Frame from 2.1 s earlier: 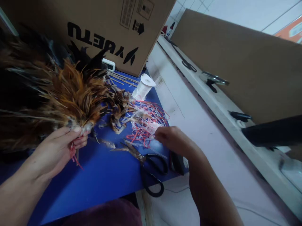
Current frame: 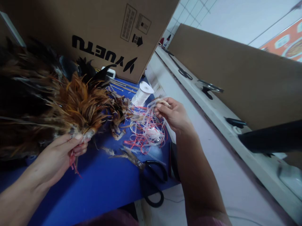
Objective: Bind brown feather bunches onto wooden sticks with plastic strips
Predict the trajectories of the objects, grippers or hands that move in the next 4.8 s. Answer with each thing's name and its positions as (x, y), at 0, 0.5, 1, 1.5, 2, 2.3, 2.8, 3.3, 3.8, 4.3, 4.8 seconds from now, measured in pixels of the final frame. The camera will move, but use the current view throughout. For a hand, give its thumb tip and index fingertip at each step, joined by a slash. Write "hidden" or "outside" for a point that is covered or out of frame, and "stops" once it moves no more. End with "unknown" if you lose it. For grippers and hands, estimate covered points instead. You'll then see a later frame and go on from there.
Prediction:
brown feather bunch: (83, 107) (81, 107) (82, 107) (81, 107) (80, 106) (79, 106) (81, 107) (77, 107) (73, 108) stops
translucent white plastic strip: (153, 105) (149, 112) (147, 121) (156, 118) (189, 63) (167, 101) (147, 137) (147, 132) hidden hidden (78, 186)
left hand: (89, 137)/(88, 142) (89, 137)/(87, 142) (89, 138)/(86, 142) (88, 138)/(86, 141) (88, 138)/(82, 144) (87, 138)/(82, 144) (88, 138)/(84, 142) (86, 137)/(84, 140) (83, 136)/(80, 141) (83, 136)/(77, 141) (84, 135)/(82, 139)
right hand: (156, 106)/(158, 105) (153, 115)/(153, 114) (151, 120)/(156, 123) (163, 112)/(160, 109) (198, 98)/(224, 65) (187, 124)/(194, 103) (165, 142)/(153, 132) (161, 146)/(149, 117) unknown

